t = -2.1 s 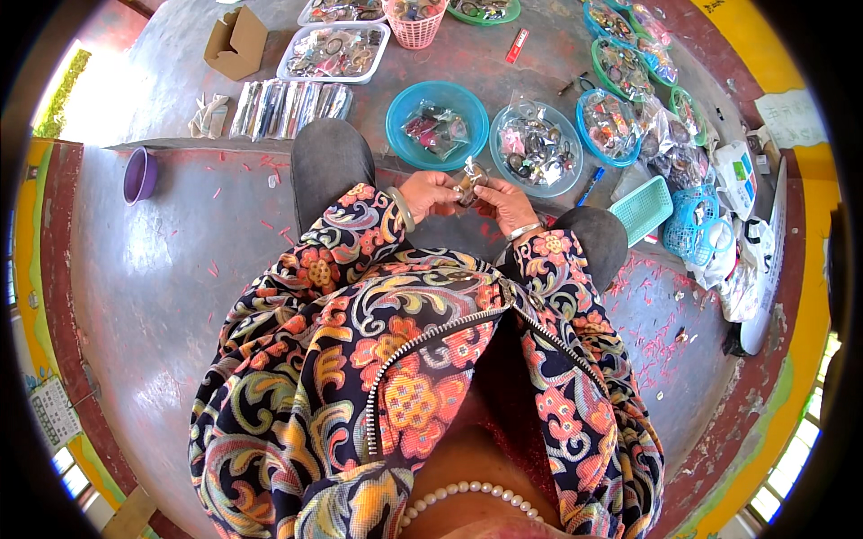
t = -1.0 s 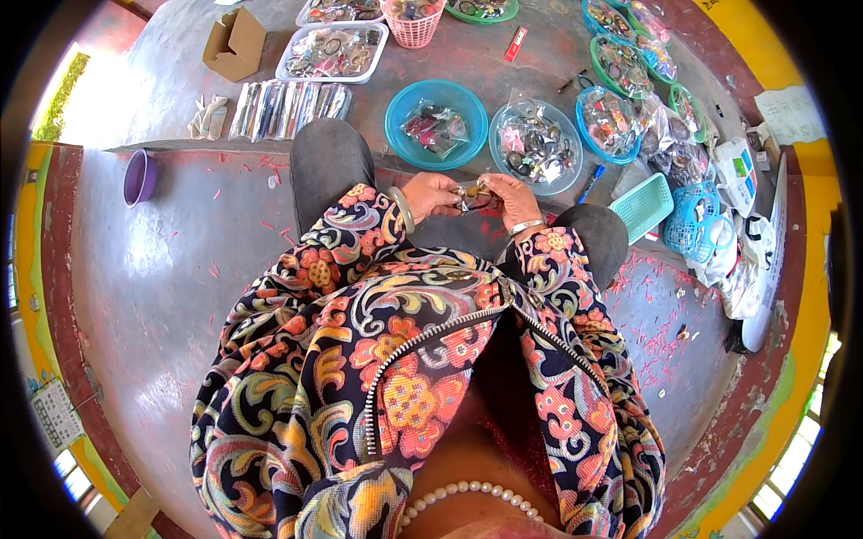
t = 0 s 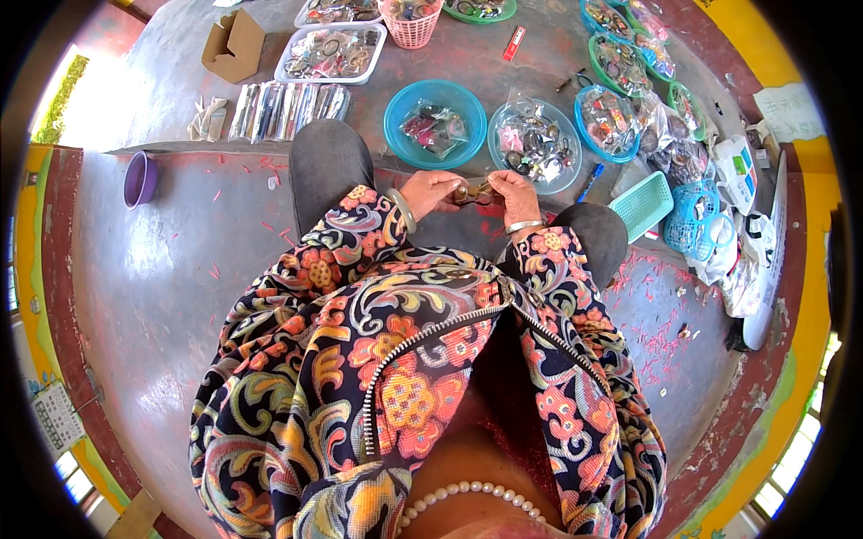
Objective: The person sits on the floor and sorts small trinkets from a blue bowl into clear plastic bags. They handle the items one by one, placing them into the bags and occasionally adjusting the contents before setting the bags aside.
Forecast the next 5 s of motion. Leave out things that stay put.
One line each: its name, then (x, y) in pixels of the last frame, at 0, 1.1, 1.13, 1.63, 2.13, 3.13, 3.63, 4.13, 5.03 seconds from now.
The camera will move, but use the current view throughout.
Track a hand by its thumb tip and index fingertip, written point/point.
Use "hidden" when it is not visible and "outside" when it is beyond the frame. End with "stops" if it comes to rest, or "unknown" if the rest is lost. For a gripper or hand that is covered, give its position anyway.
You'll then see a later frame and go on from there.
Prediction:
clear bag with brown bow: (473, 194) (470, 195) (469, 192) (466, 179) (465, 178) (456, 171) (429, 134) stops
left hand: (456, 182)/(465, 184) (454, 179)/(462, 184) (452, 178)/(460, 182) (444, 168)/(452, 170) (444, 166)/(452, 171) (435, 172)/(439, 171) (432, 161)/(433, 166) (452, 178)/(459, 184) (451, 205)/(455, 212)
right hand: (491, 176)/(490, 178) (494, 172)/(487, 179) (496, 170)/(488, 178) (491, 173)/(484, 184) (488, 174)/(488, 186) (491, 175)/(486, 180) (485, 181)/(479, 186) (484, 189)/(479, 194) (524, 114)/(532, 101)

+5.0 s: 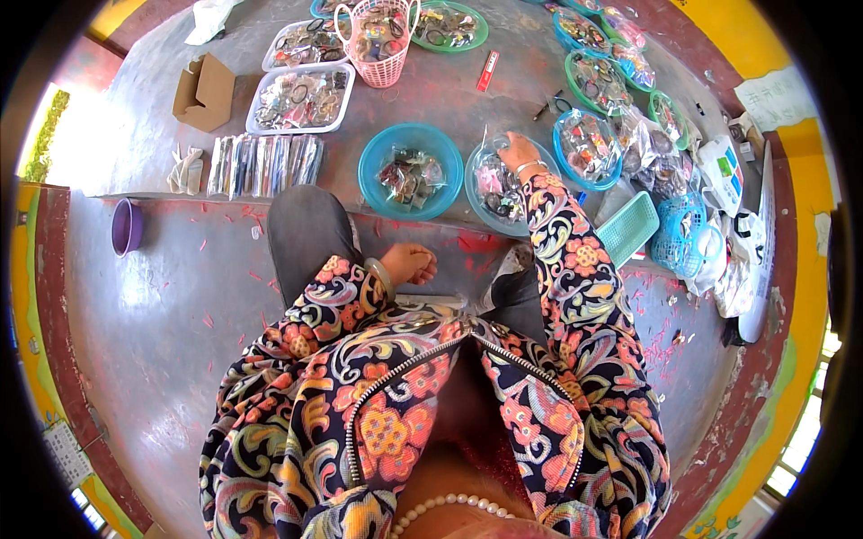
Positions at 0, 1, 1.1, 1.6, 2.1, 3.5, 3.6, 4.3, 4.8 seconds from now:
clear bag with beige hair tie: (499, 146) (512, 156) (492, 173) (452, 215) (434, 223) (437, 251) (435, 252) stops
left hand: (429, 256)/(434, 261) (434, 253)/(439, 259) (434, 245)/(439, 252) (428, 231)/(433, 227) (416, 224)/(421, 218) (427, 238)/(429, 237) (427, 237)/(429, 237) (423, 231)/(425, 232) (434, 235)/(435, 240)
right hand: (501, 150)/(509, 134) (523, 144)/(523, 148) (515, 167)/(510, 169) (473, 226)/(470, 225) (449, 238)/(445, 229) (451, 232)/(445, 231) (449, 234)/(444, 232) (444, 239)/(439, 235) (449, 237)/(446, 234)

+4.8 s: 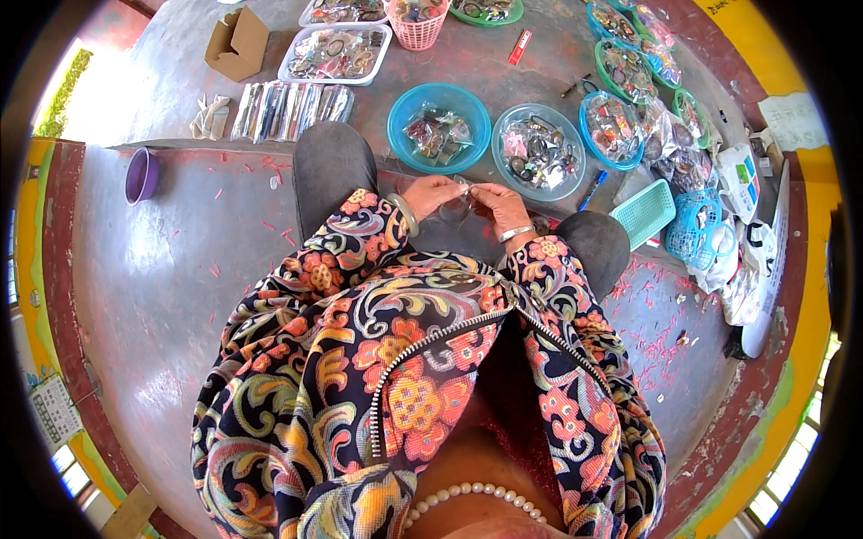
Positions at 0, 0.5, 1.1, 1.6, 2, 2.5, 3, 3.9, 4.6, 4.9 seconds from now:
clear bag with beige hair tie: (454, 205) (459, 206) (458, 202) (460, 199) (469, 199) (468, 197) (467, 194) (446, 162) (429, 143) (432, 132)
left hand: (461, 186)/(461, 193) (457, 196)/(457, 200) (459, 192)/(456, 199) (455, 191)/(457, 195) (463, 202)/(465, 198) (457, 199)/(458, 195) (455, 192)/(456, 190) (436, 168)/(436, 167) (439, 158)/(443, 166) (445, 156)/(450, 163)
right hand: (476, 190)/(472, 188) (470, 190)/(467, 191) (481, 183)/(478, 183) (484, 178)/(478, 180) (493, 175)/(485, 181) (493, 174)/(492, 182) (495, 171)/(494, 176) (495, 174)/(486, 178) (484, 186)/(476, 190) (499, 177)/(496, 179)

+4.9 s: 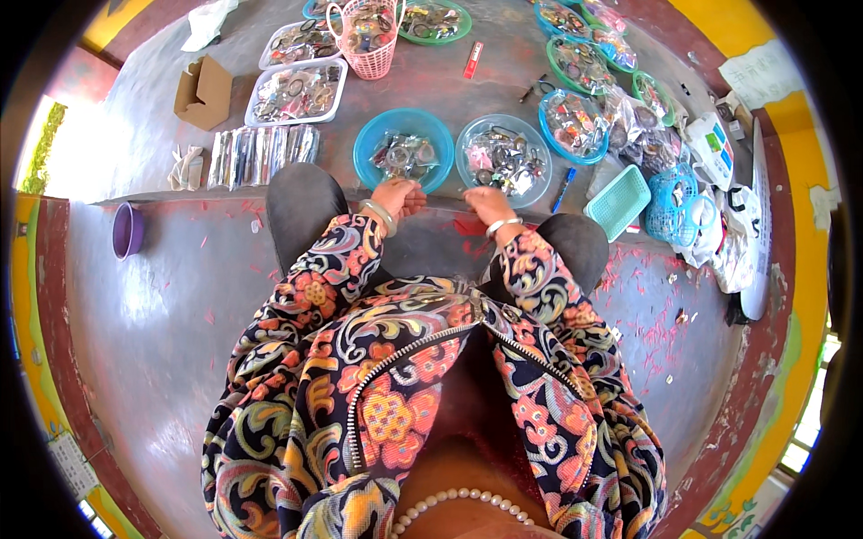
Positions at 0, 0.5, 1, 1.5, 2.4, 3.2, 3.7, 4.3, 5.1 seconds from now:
clear bag with dark ornament hair tie: hidden (529, 176) (526, 176) (450, 165) (441, 206) (436, 220) stops
left hand: (413, 180)/(419, 187) (422, 218)/(426, 224) (423, 220)/(426, 226) (399, 178)/(409, 189) (428, 202)/(422, 198) (431, 208)/(431, 204) (428, 198)/(432, 200) stops
right hand: (469, 193)/(466, 195) (534, 189)/(537, 183) (531, 183)/(539, 176) (487, 189)/(476, 170) (456, 196)/(453, 197) (445, 211)/(442, 208) (447, 203)/(444, 205) (453, 199)/(449, 202) (453, 197)/(447, 202)

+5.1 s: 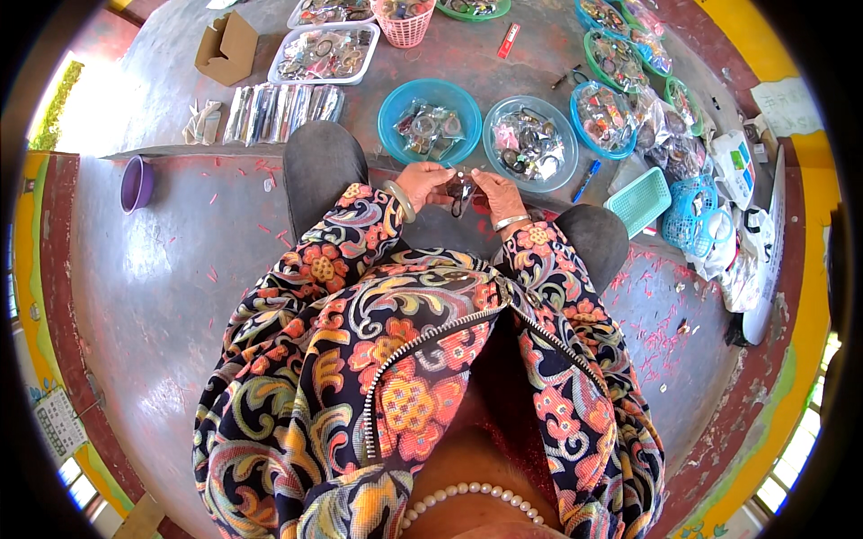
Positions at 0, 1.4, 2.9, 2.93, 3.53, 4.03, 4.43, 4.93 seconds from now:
clear bag with dark ornament hair tie: (460, 190) (457, 180) (434, 129) (434, 129) (434, 129) (434, 129) hidden hidden
clear bag with black ring hair tie: hidden hidden (526, 158) (526, 158) (530, 163) (496, 134) (457, 159) (461, 176)
left hand: (452, 171)/(453, 175) (450, 190)/(450, 189) (437, 157)/(441, 154) (441, 160)/(446, 158) (440, 186)/(445, 187) (444, 165)/(449, 176) (445, 155)/(452, 160) (456, 174)/(462, 173)
right hand: (477, 171)/(470, 176) (486, 171)/(481, 173) (520, 167)/(525, 159) (526, 166)/(532, 157) (534, 167)/(544, 165) (531, 155)/(515, 145) (495, 174)/(479, 167) (480, 181)/(478, 180)

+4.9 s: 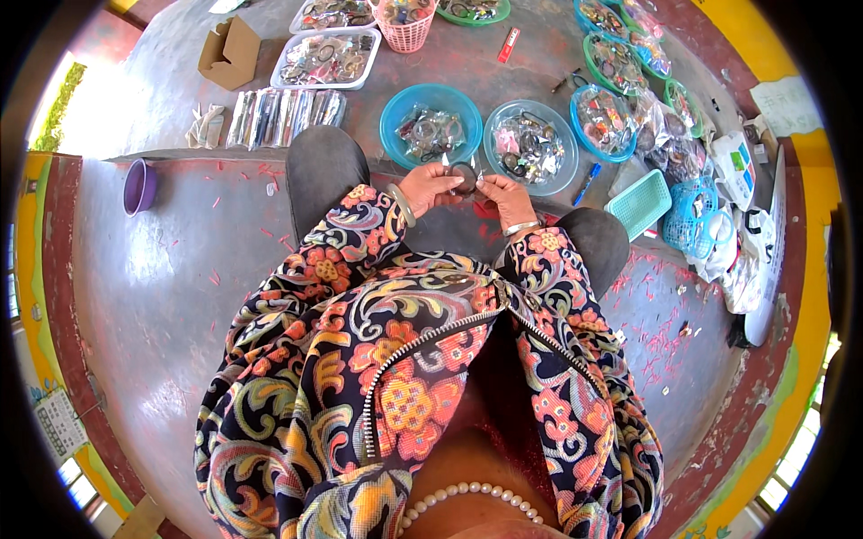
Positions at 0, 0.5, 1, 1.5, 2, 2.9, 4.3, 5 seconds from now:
clear bag with black ring hair tie: (461, 179) (468, 179) (473, 181) (472, 188) (471, 191) (468, 177) (464, 181) (418, 122)
left hand: (456, 178)/(462, 177) (454, 177)/(457, 180) (455, 178)/(460, 183) (458, 180)/(457, 186) (461, 196)/(460, 194) (453, 179)/(457, 182) (454, 183)/(452, 181) (409, 123)/(408, 126)
right hand: (481, 184)/(478, 184) (481, 181)/(479, 181) (487, 177)/(481, 183) (490, 174)/(482, 179) (486, 179)/(481, 178) (474, 192)/(474, 195) (492, 169)/(488, 168) (494, 174)/(486, 177)

